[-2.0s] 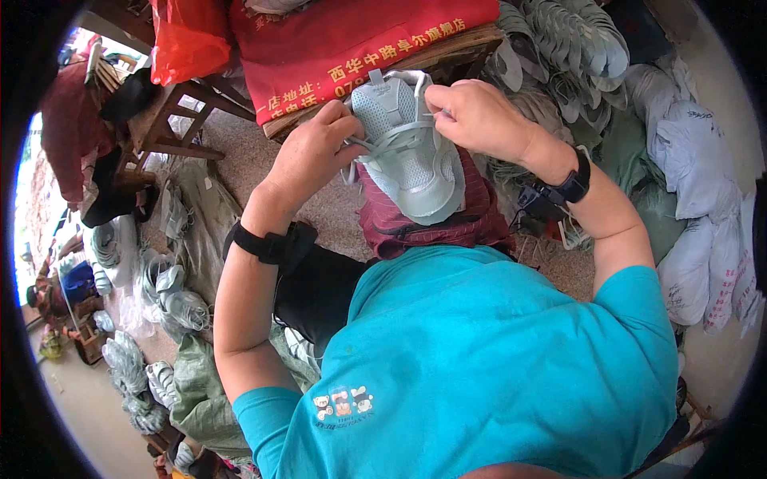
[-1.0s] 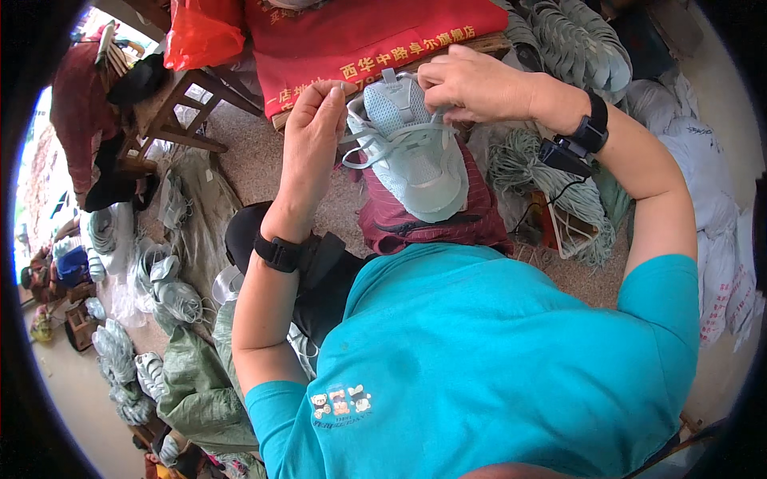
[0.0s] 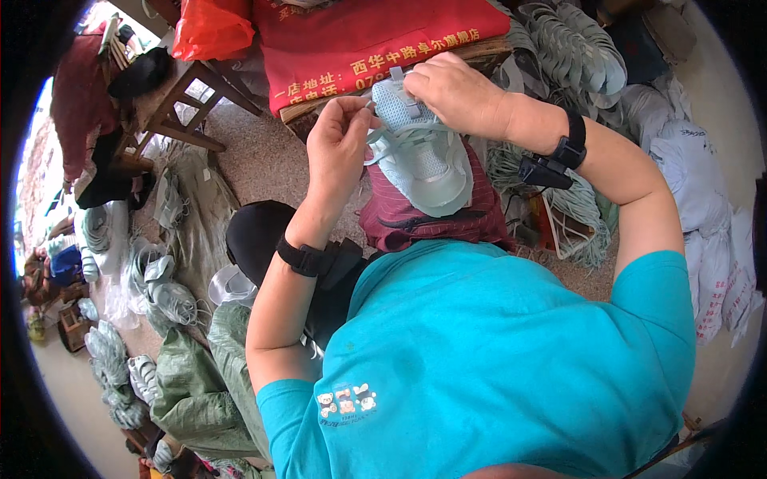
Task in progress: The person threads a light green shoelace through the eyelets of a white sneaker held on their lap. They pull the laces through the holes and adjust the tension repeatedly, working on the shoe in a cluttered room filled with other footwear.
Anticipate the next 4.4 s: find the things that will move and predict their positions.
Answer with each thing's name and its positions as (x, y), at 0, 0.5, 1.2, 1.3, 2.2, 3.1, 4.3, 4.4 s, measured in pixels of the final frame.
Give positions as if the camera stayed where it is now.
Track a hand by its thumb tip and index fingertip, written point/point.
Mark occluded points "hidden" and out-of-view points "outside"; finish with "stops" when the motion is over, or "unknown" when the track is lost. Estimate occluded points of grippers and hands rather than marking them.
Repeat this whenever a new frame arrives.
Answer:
light green shoelace: (401, 137) (406, 128) (393, 141) (392, 141) (430, 130) (418, 123) (426, 117) (426, 117)
left hand: (367, 110)/(371, 108) (393, 123)/(385, 114) (371, 112)/(365, 109) (364, 110)/(365, 109) (398, 125)/(394, 122) (387, 158)/(379, 147) (391, 145)/(380, 124) (391, 144)/(382, 124)
right hand: (422, 97)/(419, 93) (421, 108)/(419, 98) (412, 120)/(400, 111) (407, 118)/(401, 112) (379, 245)/(379, 236) (458, 70)/(455, 58) (565, 53)/(570, 59) (563, 53)/(569, 59)

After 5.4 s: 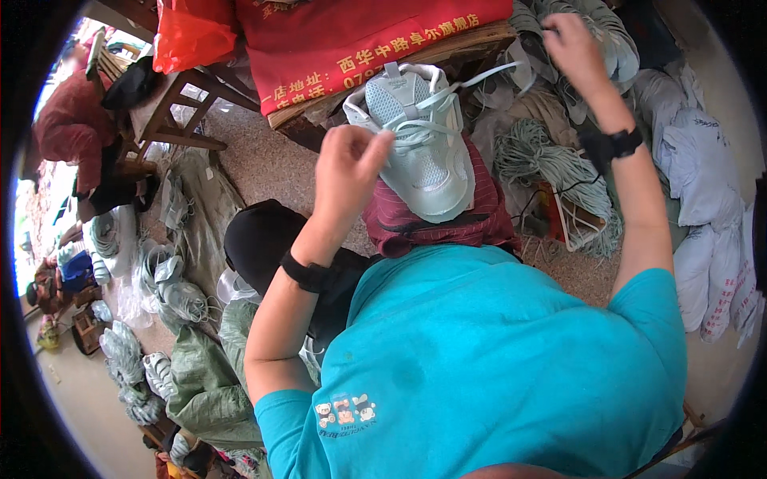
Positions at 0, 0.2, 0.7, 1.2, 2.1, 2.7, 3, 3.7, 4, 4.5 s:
light green shoelace: (422, 117) (404, 132) (402, 125) (392, 128) (408, 120) (399, 117) (396, 119) (400, 120) (401, 124) (402, 127)
left hand: (384, 138)/(368, 142) (379, 138)/(372, 144) (236, 151)/(236, 146) (219, 178)/(212, 164) (358, 132)/(356, 125) (316, 146)/(312, 141) (275, 138)/(286, 133) (232, 162)/(229, 144) (338, 130)/(350, 126) (362, 135)/(365, 142)
right hand: (549, 36)/(548, 24) (433, 117)/(442, 102) (449, 94)/(449, 87) (427, 111)/(428, 94) (437, 86)/(435, 86) (461, 93)/(456, 92) (492, 99)/(490, 106) (497, 83)/(489, 70) (438, 97)/(438, 96) (437, 100)/(424, 78)

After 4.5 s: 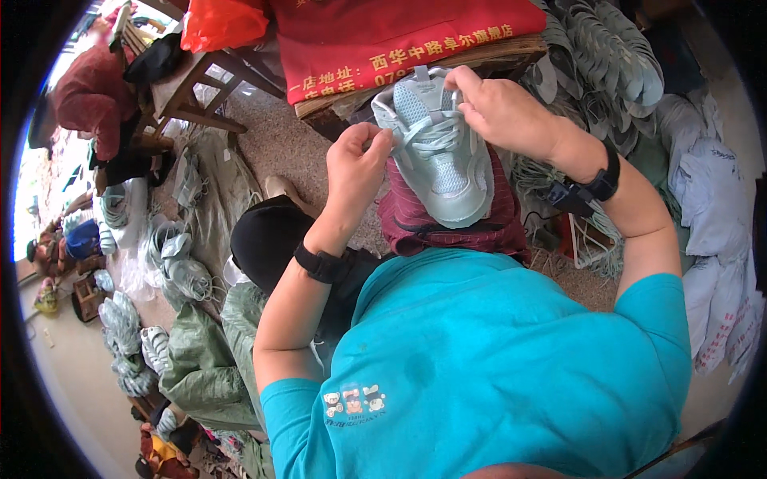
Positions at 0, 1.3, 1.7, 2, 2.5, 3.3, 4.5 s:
light green shoelace: (428, 129) (430, 123) (434, 117) (441, 116) (446, 127) (428, 126) (432, 125)
left hand: (388, 133)/(389, 141) (411, 57)/(402, 71) (399, 87)/(398, 79) (417, 84)/(430, 82) (436, 94)/(439, 79) (344, 109)/(364, 114) (386, 123)/(379, 115)
right hand: (465, 107)/(455, 84) (430, 72)/(429, 82) (418, 49)/(409, 64) (425, 41)/(411, 55) (407, 54)/(394, 53) (478, 96)/(475, 90) (455, 96)/(465, 97)

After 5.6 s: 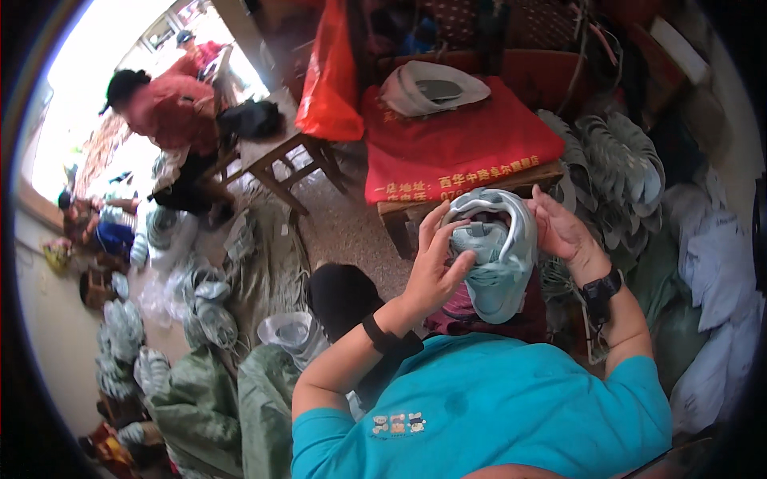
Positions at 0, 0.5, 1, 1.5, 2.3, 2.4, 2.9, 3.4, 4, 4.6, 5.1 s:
laced pale sneaker upper stack: (491, 251) (480, 112) (482, 60) (461, 64) (532, 68) (527, 46) (449, 76) (436, 96) stops
light green shoelace: (482, 263) (446, 108) (457, 30) (444, 22) (512, 38) hidden hidden hidden hidden hidden hidden
maroon striped backpack: (485, 321) (476, 250) (474, 224) (481, 227) (475, 274) (476, 270) (472, 264) (479, 272) (483, 279) (489, 268) (503, 261)
left hand: (472, 255)/(466, 224) (293, 272)/(295, 261) (270, 348)/(274, 345) (390, 204)/(393, 191) (472, 283)/(488, 262) (477, 269)/(486, 239) (442, 282)/(439, 267) (445, 299)/(447, 285) (431, 262)/(423, 251) (437, 256)/(429, 251) (448, 286)/(443, 282)
right hand: (532, 189)/(504, 203) (512, 79)/(492, 70) (537, 2)/outside (528, 25)/(509, 20) (571, 38)/(554, 16) (528, 34)/(529, 24) (435, 98)/(439, 82) (507, 214)/(504, 202) (532, 192)/(513, 200) (548, 175)/(529, 177) (563, 158)/(547, 157)

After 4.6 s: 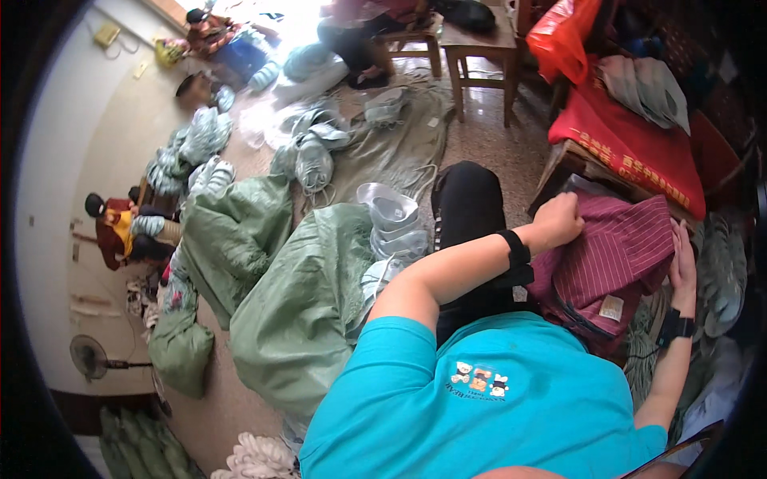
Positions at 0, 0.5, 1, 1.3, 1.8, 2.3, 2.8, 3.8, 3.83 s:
maroon striped backpack: (602, 263) (619, 265) (610, 270) (603, 265) (603, 270) (605, 268) (599, 261) (611, 296) (611, 296)
unlaced pale sneaker uppers: hidden hidden hidden hidden (422, 293) (431, 287) (435, 269) (615, 226) (620, 222)
left hand: (577, 220)/(572, 213) (572, 251)/(567, 246) (597, 285)/(597, 264) (600, 321)/(602, 309) (376, 204)/(379, 206) (417, 263)/(410, 263) (420, 266)/(420, 264) (553, 210)/(579, 199) (554, 208)/(580, 199)
right hand: (682, 226)/(666, 218) (698, 222)/(687, 212) (659, 223)/(659, 220) (656, 228)/(641, 226) (651, 204)/(646, 195) (632, 194)/(629, 199) (621, 185)/(637, 203) (616, 185)/(585, 169) (626, 185)/(598, 161)

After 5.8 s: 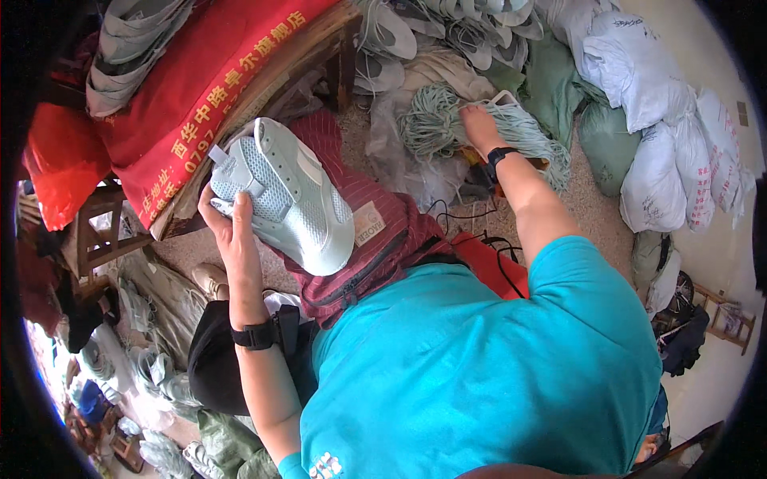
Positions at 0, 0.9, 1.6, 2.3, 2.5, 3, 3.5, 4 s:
unlaced pale sneaker uppers: (285, 198) (271, 209) (271, 209) (275, 203) (277, 201) (281, 194) (281, 194) (287, 189)
light green shoelace: (465, 114) (325, 175) (298, 212) (298, 195) (300, 190) (297, 195) (287, 201) (219, 240)
left hand: (236, 194)/(219, 178) (284, 265)/(301, 263) (295, 228)/(296, 217) (298, 225)/(288, 199) (297, 224)/(288, 198) (296, 220)/(285, 202) (287, 212)/(274, 202) (140, 330)/(132, 325)
right hand: (469, 121)/(461, 111) (386, 97)/(385, 90) (306, 201)/(293, 198) (313, 189)/(304, 185) (306, 189)/(303, 182) (305, 186)/(304, 178) (293, 192)/(293, 190) (333, 168)/(334, 164)

